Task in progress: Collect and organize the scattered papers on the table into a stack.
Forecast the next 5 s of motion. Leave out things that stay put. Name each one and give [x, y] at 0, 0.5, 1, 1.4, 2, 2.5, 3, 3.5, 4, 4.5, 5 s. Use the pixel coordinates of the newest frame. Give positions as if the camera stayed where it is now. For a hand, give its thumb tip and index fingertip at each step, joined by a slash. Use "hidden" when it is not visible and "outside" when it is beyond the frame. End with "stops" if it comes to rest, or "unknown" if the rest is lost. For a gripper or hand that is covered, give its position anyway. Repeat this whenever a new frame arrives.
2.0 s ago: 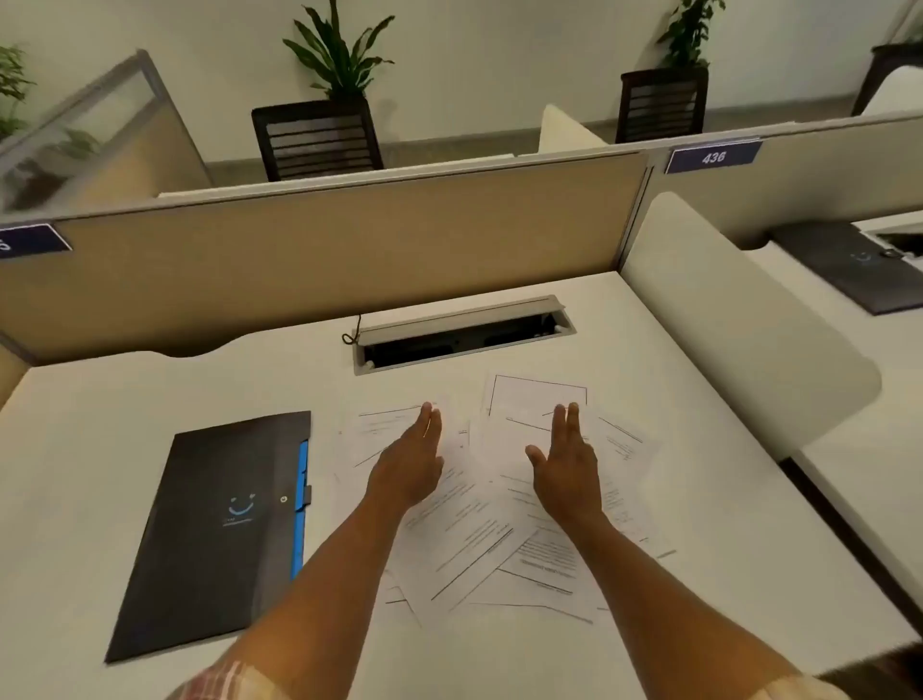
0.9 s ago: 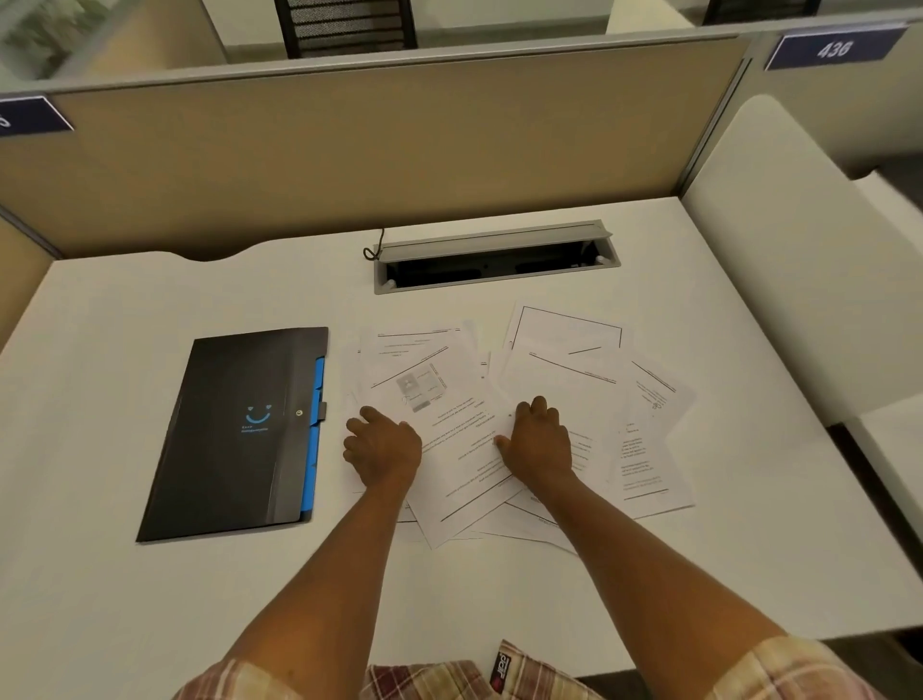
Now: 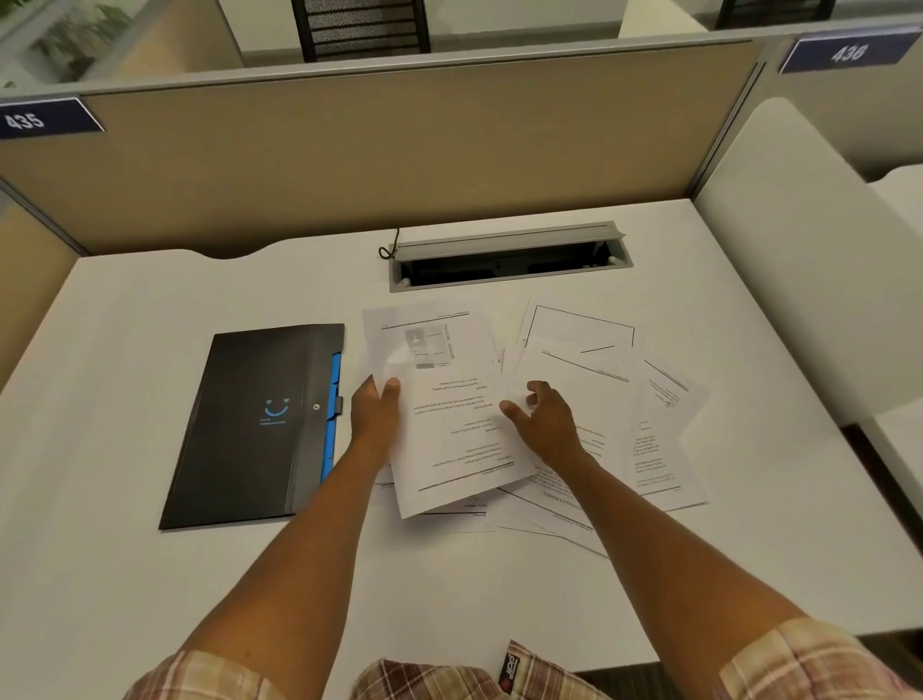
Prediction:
stack of printed white papers: [447, 408] [526, 427] [574, 432] [575, 430] [578, 431] [579, 431] [586, 402] [559, 413] [457, 396] [438, 411] [434, 412]
left hand: [392, 379]/[395, 376] [471, 381]/[475, 384] [509, 400]/[490, 384] [525, 391]/[503, 393] [531, 380]/[503, 376] [547, 390]/[522, 383] [555, 363]/[544, 359] [518, 356]/[515, 357] [379, 377]/[364, 376] [390, 384]/[363, 387] [409, 382]/[377, 385]
right hand: [501, 404]/[529, 389] [564, 410]/[568, 411] [615, 423]/[624, 424] [614, 425]/[623, 426] [614, 426]/[622, 428] [613, 428]/[619, 427] [639, 397]/[654, 394] [585, 412]/[582, 397] [483, 386]/[490, 378] [472, 401]/[483, 393] [470, 405]/[482, 395]

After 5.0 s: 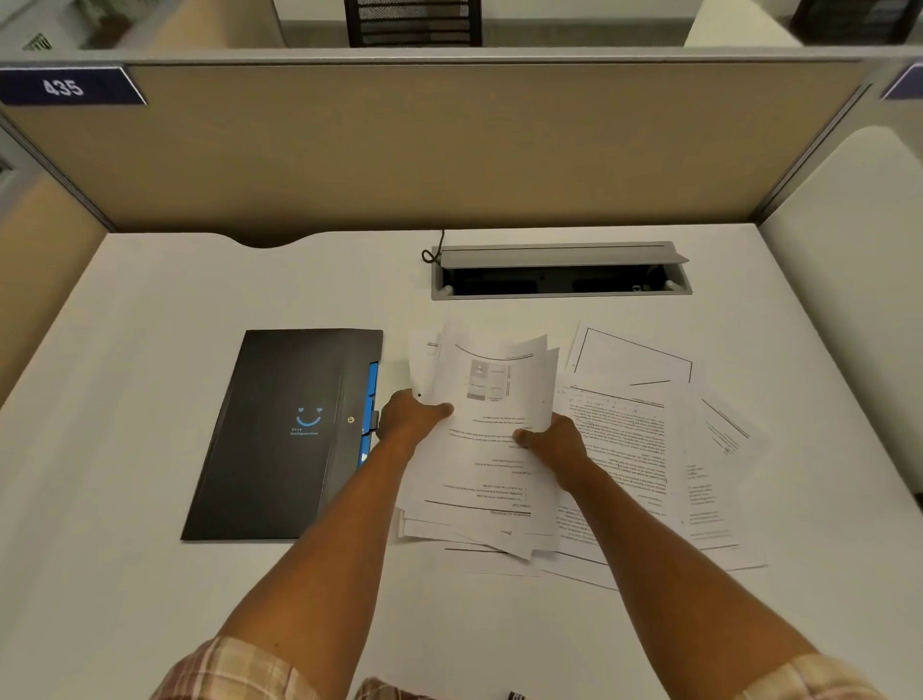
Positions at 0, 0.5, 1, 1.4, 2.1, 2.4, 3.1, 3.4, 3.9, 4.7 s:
stack of printed white papers: [483, 445] [475, 439] [460, 429] [510, 428] [634, 482] [623, 485] [639, 473] [631, 485] [596, 511] [600, 512]
mostly blank sheet with a short paragraph: hidden hidden hidden hidden [490, 460] [489, 470] [482, 370] [549, 398] [581, 547] [589, 526]
left hand: [453, 404]/[416, 401] [445, 408]/[421, 398] [449, 412]/[451, 387] [485, 402]/[480, 385] [492, 458]/[435, 440] [491, 472]/[437, 442] [444, 361]/[435, 351] [504, 387]/[494, 376] [552, 475]/[537, 470] [574, 482]/[558, 476]
right hand: [516, 434]/[527, 423] [518, 415]/[528, 419] [521, 414]/[523, 415] [557, 436]/[539, 421] [667, 499]/[669, 479] [661, 497]/[663, 479] [680, 489]/[689, 472] [654, 484]/[658, 464] [647, 500]/[648, 514] [659, 500]/[646, 490]

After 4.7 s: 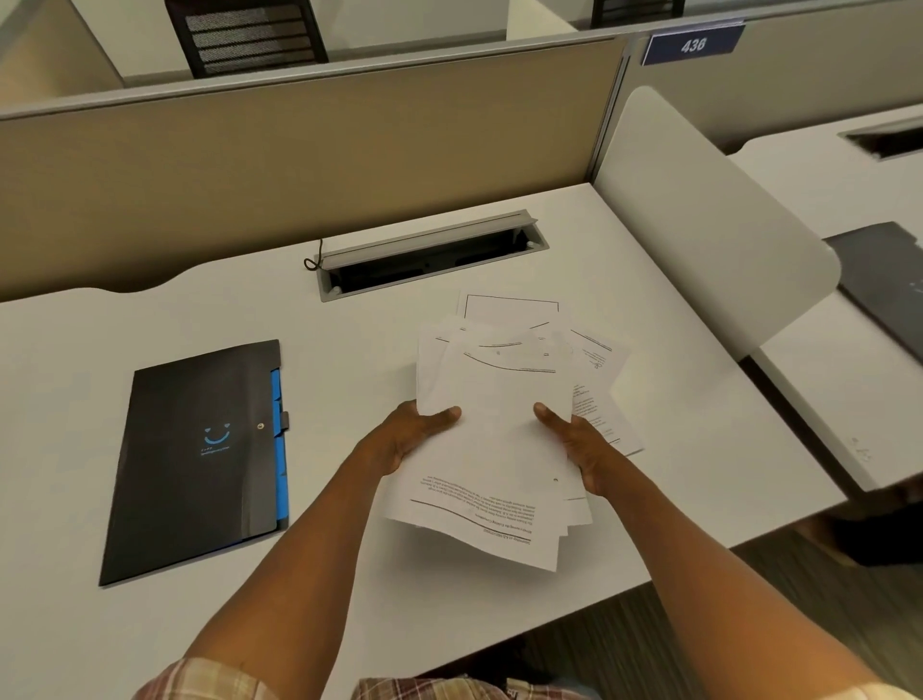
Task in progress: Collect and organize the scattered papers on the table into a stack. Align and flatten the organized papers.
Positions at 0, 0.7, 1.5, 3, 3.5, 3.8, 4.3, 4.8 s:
stack of printed white papers: [493, 436] [554, 324] [560, 289] [551, 315] [596, 380] [550, 399] [537, 406] [535, 406]
mostly blank sheet with a short paragraph: [487, 450] [548, 348] [558, 306] [550, 319] [595, 380] [550, 400] [537, 409] [535, 410]
left hand: [463, 414]/[456, 418] [507, 346]/[499, 339] [522, 296]/[502, 282] [511, 311]/[503, 308] [477, 386]/[445, 379] [474, 383]/[442, 376] [492, 374]/[475, 364] [497, 375]/[472, 359]
right hand: [534, 409]/[529, 409] [592, 341]/[599, 325] [597, 294]/[611, 276] [581, 332]/[591, 321] [627, 386]/[631, 375] [581, 401]/[584, 392] [567, 405]/[571, 400] [567, 408]/[570, 403]

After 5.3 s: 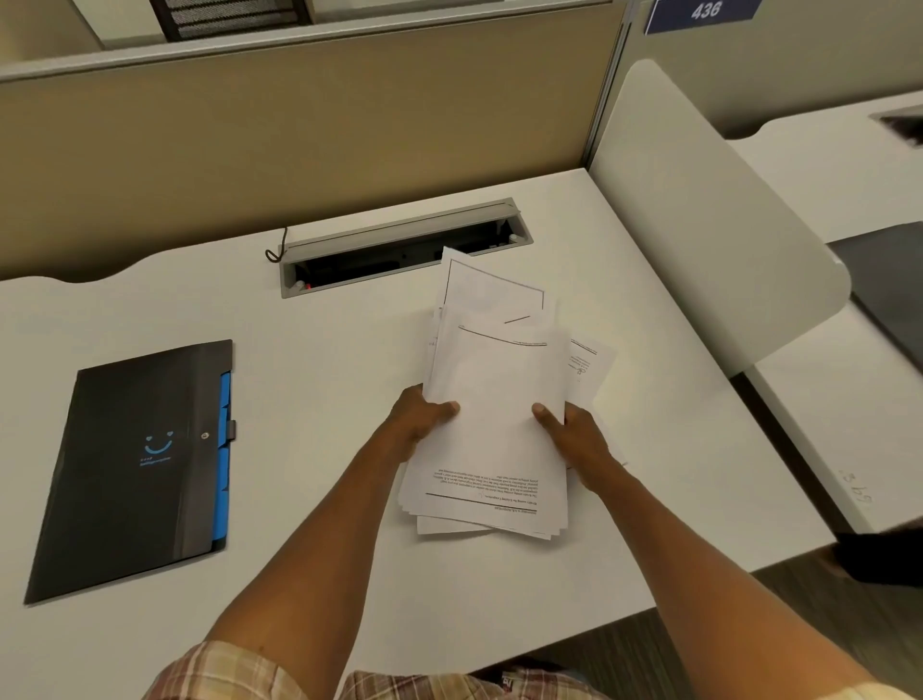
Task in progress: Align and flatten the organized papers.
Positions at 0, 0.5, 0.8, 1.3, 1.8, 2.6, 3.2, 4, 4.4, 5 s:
stack of printed white papers: [490, 411] [463, 404] [425, 396] [399, 469] [385, 374] [349, 367] [351, 369] [523, 390] [539, 406] [521, 409]
mostly blank sheet with a short paragraph: [490, 426] [463, 422] [428, 416] [399, 480] [385, 404] [349, 370] [351, 372] [523, 390] [539, 406] [521, 409]
left hand: [461, 405]/[443, 395] [424, 410]/[418, 397] [382, 402]/[383, 394] [366, 452]/[356, 450] [334, 402]/[326, 389] [302, 374]/[286, 357] [307, 383]/[287, 363] [422, 367]/[421, 376] [465, 377]/[448, 364] [489, 384]/[465, 380]
right hand: [535, 405]/[538, 421] [550, 372]/[542, 383] [486, 389]/[493, 385] [443, 447]/[452, 443] [423, 408]/[437, 388] [383, 374]/[402, 349] [389, 373]/[412, 351] [555, 406]/[563, 396] [573, 414]/[584, 405] [550, 420]/[557, 415]

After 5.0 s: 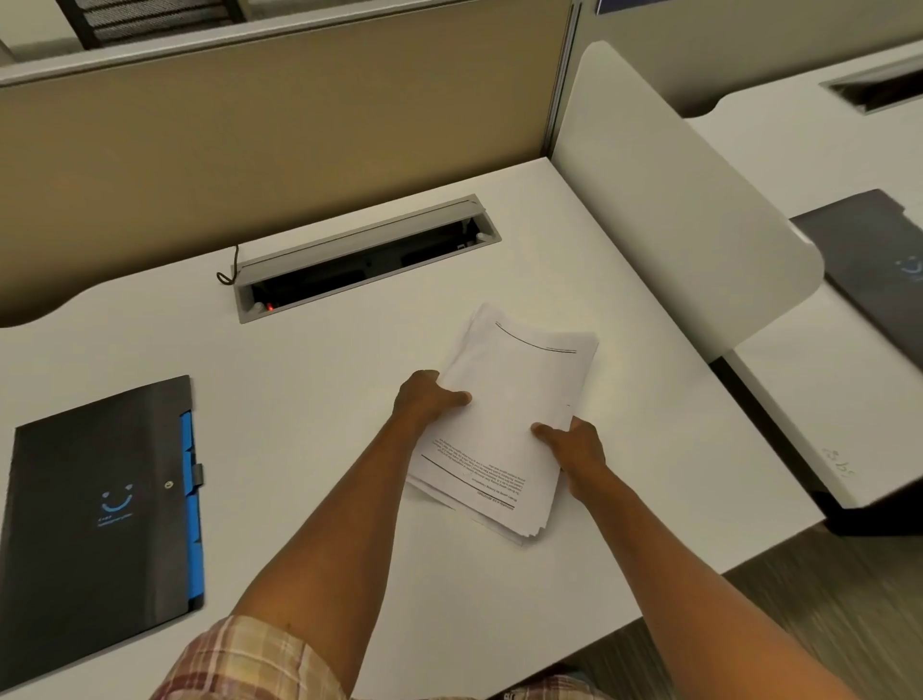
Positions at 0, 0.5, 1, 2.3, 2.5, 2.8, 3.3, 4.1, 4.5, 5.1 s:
stack of printed white papers: [505, 419] [459, 394] [377, 368] [342, 362] [341, 359] [347, 373] [295, 332] [335, 341] [346, 342] [344, 379]
mostly blank sheet with a short paragraph: [505, 419] [459, 394] [377, 368] [342, 362] [341, 359] [347, 373] [295, 332] [335, 341] [346, 342] [344, 379]
left hand: [470, 396]/[444, 393] [418, 393]/[413, 377] [319, 399]/[314, 375] [276, 384]/[257, 362] [279, 379]/[264, 360] [275, 381]/[275, 371] [258, 383]/[251, 376] [246, 393]/[250, 363] [275, 396]/[266, 390] [291, 427]/[273, 417]
right hand: [535, 427]/[542, 420] [496, 424]/[504, 416] [417, 410]/[435, 374] [389, 377]/[398, 350] [393, 374]/[395, 353] [397, 372]/[401, 358] [377, 406]/[387, 390] [437, 362]/[436, 354] [436, 359]/[441, 352] [437, 377]/[433, 365]

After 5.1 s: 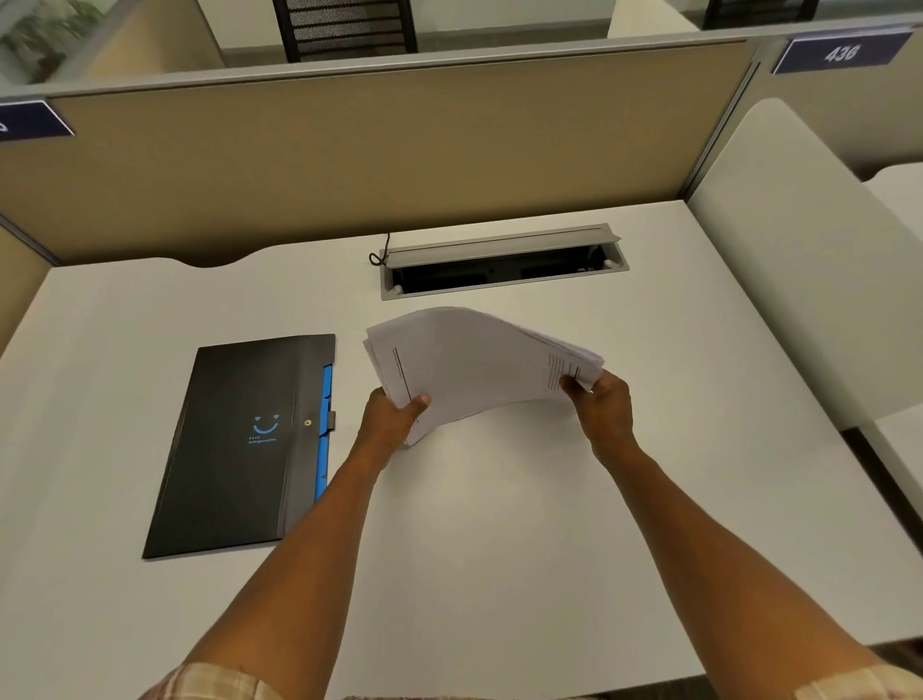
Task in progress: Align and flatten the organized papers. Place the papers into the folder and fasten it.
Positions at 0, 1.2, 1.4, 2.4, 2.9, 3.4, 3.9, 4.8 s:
stack of printed white papers: [479, 364] [478, 365] [500, 341] [399, 390] [398, 421] [426, 395] [422, 399] [396, 397]
mostly blank sheet with a short paragraph: [479, 364] [478, 365] [500, 341] [399, 390] [398, 421] [426, 395] [422, 399] [396, 397]
left hand: [426, 395]/[407, 385] [392, 374]/[379, 366] [376, 363]/[365, 362] [352, 429]/[352, 423] [340, 451]/[346, 443] [311, 419]/[286, 399] [327, 438]/[288, 404] [258, 421]/[266, 397]
right hand: [565, 380]/[563, 368] [555, 418]/[547, 415] [545, 432]/[542, 424] [473, 450]/[470, 438] [446, 432]/[446, 416] [467, 402]/[462, 389] [463, 405]/[459, 393] [434, 404]/[431, 390]

